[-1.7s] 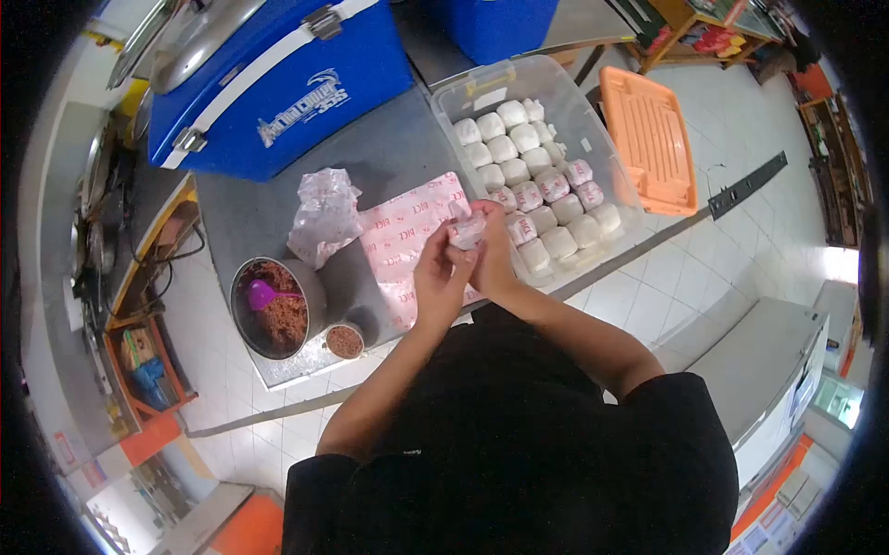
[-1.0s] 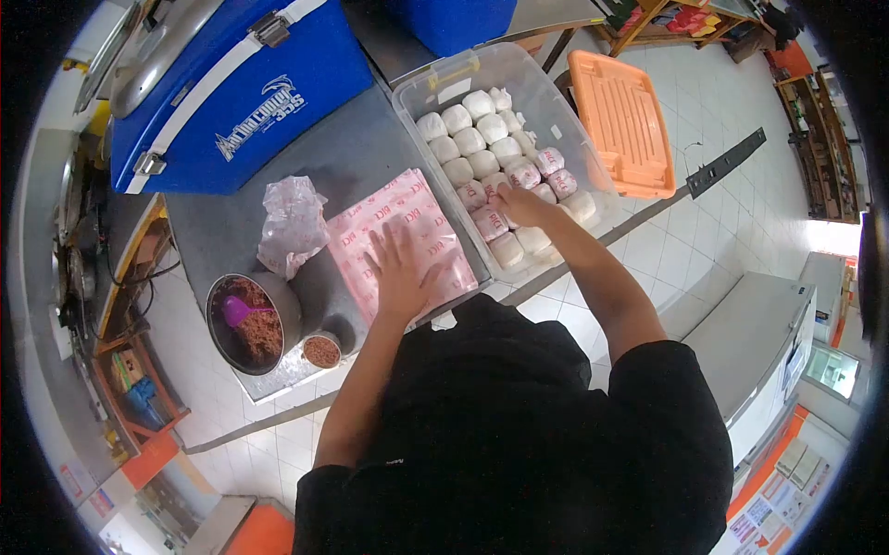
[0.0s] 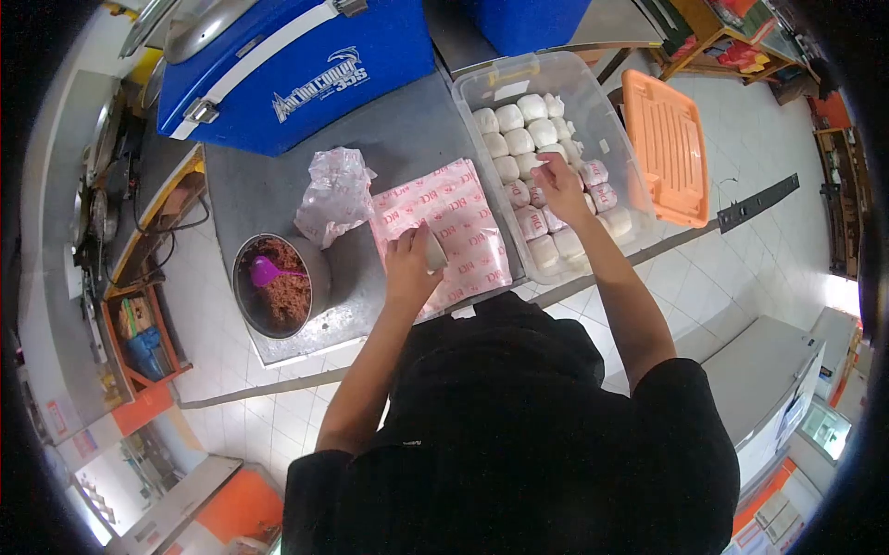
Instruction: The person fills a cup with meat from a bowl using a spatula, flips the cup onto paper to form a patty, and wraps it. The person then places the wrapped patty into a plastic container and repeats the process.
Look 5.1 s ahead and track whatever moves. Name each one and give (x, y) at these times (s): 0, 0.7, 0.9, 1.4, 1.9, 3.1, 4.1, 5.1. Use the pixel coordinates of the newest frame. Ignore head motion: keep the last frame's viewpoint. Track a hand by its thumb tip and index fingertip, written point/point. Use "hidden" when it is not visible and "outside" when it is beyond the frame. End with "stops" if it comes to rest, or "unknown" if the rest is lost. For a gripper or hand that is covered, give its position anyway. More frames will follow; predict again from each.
small white cup: (432, 251) (196, 331) (198, 308) (215, 315) (219, 316) (231, 317) (219, 318) (230, 324)
purple plastic spatula: (269, 272) (253, 277) (256, 276) (270, 274) (300, 317) (263, 295) (301, 284) (263, 300)
left hand: (441, 269)/(423, 225) (216, 329)/(192, 327) (217, 309)/(191, 306) (234, 314)/(214, 314) (242, 312)/(213, 314) (227, 308)/(230, 291) (216, 312)/(216, 293) (226, 314)/(231, 300)
right hand: (533, 173)/(539, 160) (274, 287)/(267, 277) (261, 278)/(264, 270) (275, 298)/(285, 295) (297, 327)/(308, 323) (264, 314)/(277, 314) (300, 300)/(310, 294) (259, 322)/(278, 322)

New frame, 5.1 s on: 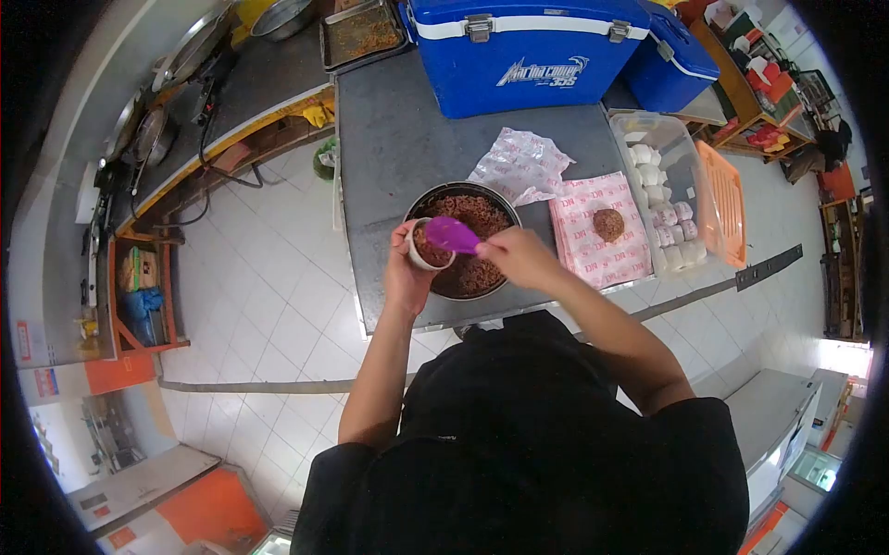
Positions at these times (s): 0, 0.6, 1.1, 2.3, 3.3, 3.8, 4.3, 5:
small white cup: (429, 244) (500, 320) (562, 251) stops
pink printed wrapper with patty: (601, 229) (601, 229) (601, 229) (602, 224) (617, 222) (606, 226) (609, 215) (673, 215)
left hand: (407, 237)/(418, 224) (514, 350)/(492, 297) (598, 271)/(583, 252) (634, 246)/(626, 214) (618, 221)/(595, 196) (596, 242)/(593, 229) (603, 222)/(599, 217) (663, 233)/(643, 203)
right hand: (475, 249)/(490, 257) (604, 249)/(602, 238) (646, 257)/(645, 254) (628, 196)/(633, 193) (630, 235)/(627, 213) (629, 224)/(626, 221) (618, 210)/(619, 212) (680, 226)/(677, 211)

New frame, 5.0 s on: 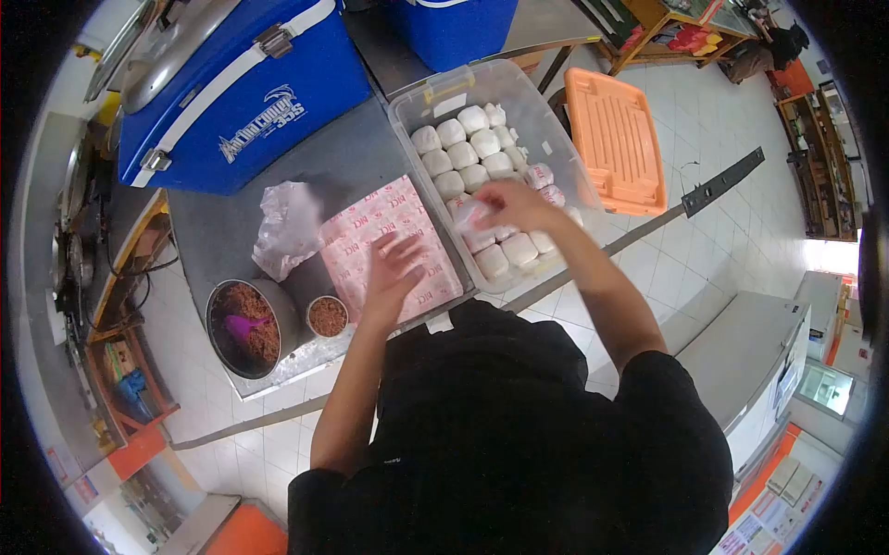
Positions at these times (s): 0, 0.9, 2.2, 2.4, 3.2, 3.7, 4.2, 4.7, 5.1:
small white cup: (326, 316) (366, 268) (187, 321) (189, 325) (179, 350) (217, 337) (211, 340) (212, 344) (199, 350)
purple plastic spatula: (243, 327) (243, 327) (229, 310) (232, 295) (249, 331) (208, 319) (230, 328) (238, 332) (254, 319)
pink printed wrapper with patty: (471, 216) (526, 214) stops
left hand: (421, 269)/(390, 235) (381, 279)/(357, 251) (191, 328)/(181, 321) (195, 331)/(183, 326) (173, 361)/(168, 344) (198, 341)/(203, 324) (204, 351)/(196, 336) (200, 357)/(197, 340) (182, 368)/(191, 339)
right hand: (481, 231)/(481, 206) (488, 179)/(482, 152) (227, 324)/(236, 318) (227, 320)/(236, 317) (240, 341)/(250, 337) (209, 345)/(207, 335) (225, 356)/(234, 351) (230, 357)/(244, 359) (238, 314)/(243, 302)

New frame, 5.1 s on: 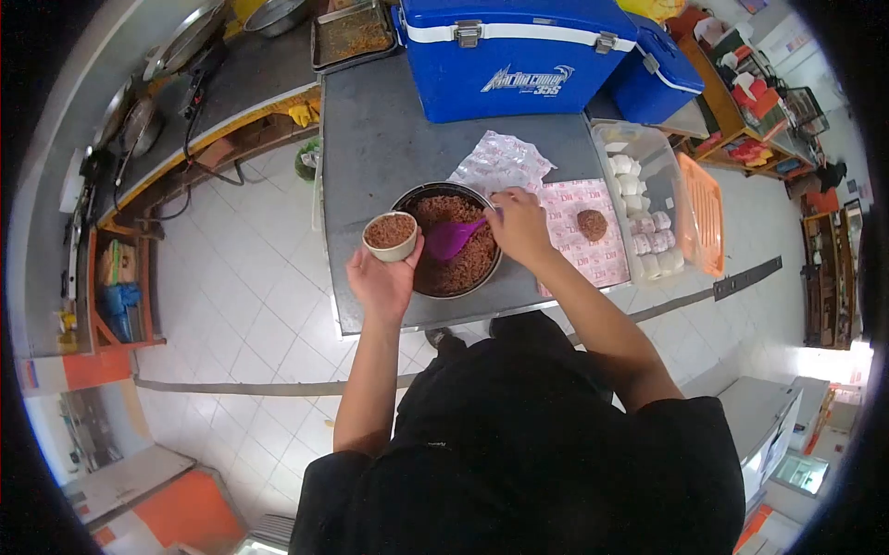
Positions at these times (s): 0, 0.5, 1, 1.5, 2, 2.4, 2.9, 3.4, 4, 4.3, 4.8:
small white cup: (390, 236) (525, 278) (511, 257) stops
left hand: (358, 246)/(387, 218) (549, 294)/(520, 258) (595, 281)/(591, 251) (583, 276)/(578, 268) (609, 274)/(604, 241) (611, 260)/(609, 227) (613, 260)/(605, 231) (590, 248)/(565, 224) (571, 239)/(569, 230) (571, 237)/(570, 228) (609, 208)/(598, 209)
right hand: (486, 213)/(494, 205) (577, 228)/(578, 217) (624, 270)/(620, 264) (614, 268)/(610, 265) (607, 243)/(609, 237) (594, 203)/(600, 190) (597, 227)/(593, 221) (601, 257)/(601, 231) (604, 232)/(603, 227) (596, 230)/(595, 231) (614, 226)/(614, 224)

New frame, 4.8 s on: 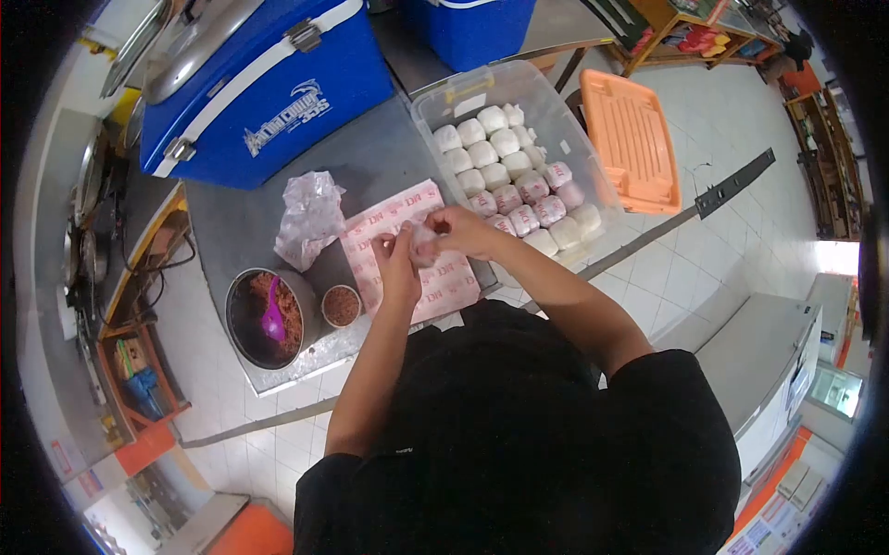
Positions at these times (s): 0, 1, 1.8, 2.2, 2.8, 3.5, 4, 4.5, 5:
small white cup: (340, 305) (357, 284) (218, 331) (216, 312) (213, 315) (221, 315) (215, 310) (213, 322) (207, 340)
purple plastic spatula: (274, 316) (274, 316) (272, 322) (248, 288) (262, 335) (246, 298) (248, 316) (239, 310) (243, 326)
metal bowl of meat: (271, 318) (271, 318) (271, 318) (271, 318) (271, 318) (271, 318) (271, 318) (271, 318) (252, 355)
pink printed wrapper with patty: (422, 243) (485, 207) hidden hidden hidden hidden hidden hidden hidden
left hand: (405, 227)/(401, 228) (379, 292)/(333, 275) (225, 340)/(199, 334) (221, 325)/(195, 320) (212, 325)/(198, 324) (212, 327)/(212, 322) (206, 318)/(202, 316) (206, 329)/(198, 328) (211, 354)/(186, 350)
right hand: (421, 245)/(429, 237) (470, 186)/(465, 164) (260, 309)/(259, 303) (244, 317)/(251, 311) (257, 344)/(265, 339) (246, 318)/(255, 314) (246, 319)/(254, 313) (244, 320)/(249, 315) (252, 333)/(257, 326)

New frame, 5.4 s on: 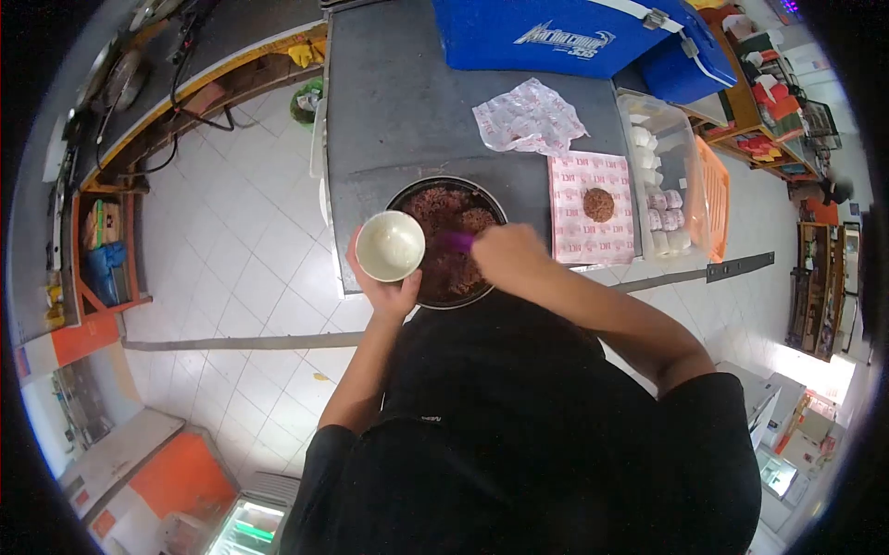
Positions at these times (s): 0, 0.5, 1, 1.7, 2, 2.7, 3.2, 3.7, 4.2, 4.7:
small white cup: (390, 246) (373, 171) (439, 190) (417, 191) (437, 201) (433, 207) (470, 276) (534, 230) (545, 236) (545, 236)
purple plastic spatula: (456, 243) (448, 228) (482, 161) (459, 238) (471, 181) (464, 196) (456, 199) stops
metal bowl of meat: (446, 243) (459, 206) stops
left hand: (420, 267)/(358, 230) (399, 187)/(353, 156) (409, 180)/(432, 163) (418, 195)/(409, 169) (414, 185)/(429, 168) (404, 194)/(423, 177) (488, 308)/(462, 252) (552, 246)/(511, 247) (591, 243)/(592, 227) (619, 244)/(619, 210)
right hand: (489, 258)/(492, 258) (471, 224)/(474, 223) (514, 185)/(521, 189) (483, 242)/(486, 238) (502, 209)/(499, 189) (493, 217)/(499, 228) (556, 231)/(545, 212) (634, 261)/(629, 248) (638, 235)/(633, 230) (632, 217)/(637, 217)

